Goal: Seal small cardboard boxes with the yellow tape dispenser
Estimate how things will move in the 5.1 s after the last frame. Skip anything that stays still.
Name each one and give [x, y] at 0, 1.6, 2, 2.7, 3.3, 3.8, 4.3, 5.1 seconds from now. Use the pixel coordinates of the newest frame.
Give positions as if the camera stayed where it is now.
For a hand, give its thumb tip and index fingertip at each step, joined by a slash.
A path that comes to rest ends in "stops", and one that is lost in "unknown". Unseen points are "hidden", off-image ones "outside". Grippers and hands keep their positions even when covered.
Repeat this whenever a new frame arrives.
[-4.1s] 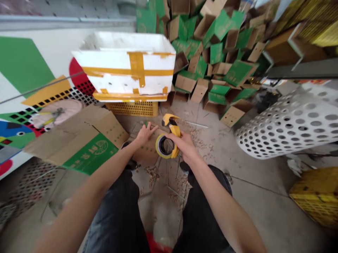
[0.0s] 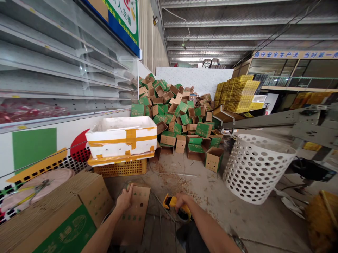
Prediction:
left hand: [127, 202]/[132, 184] [133, 203]/[140, 184] stops

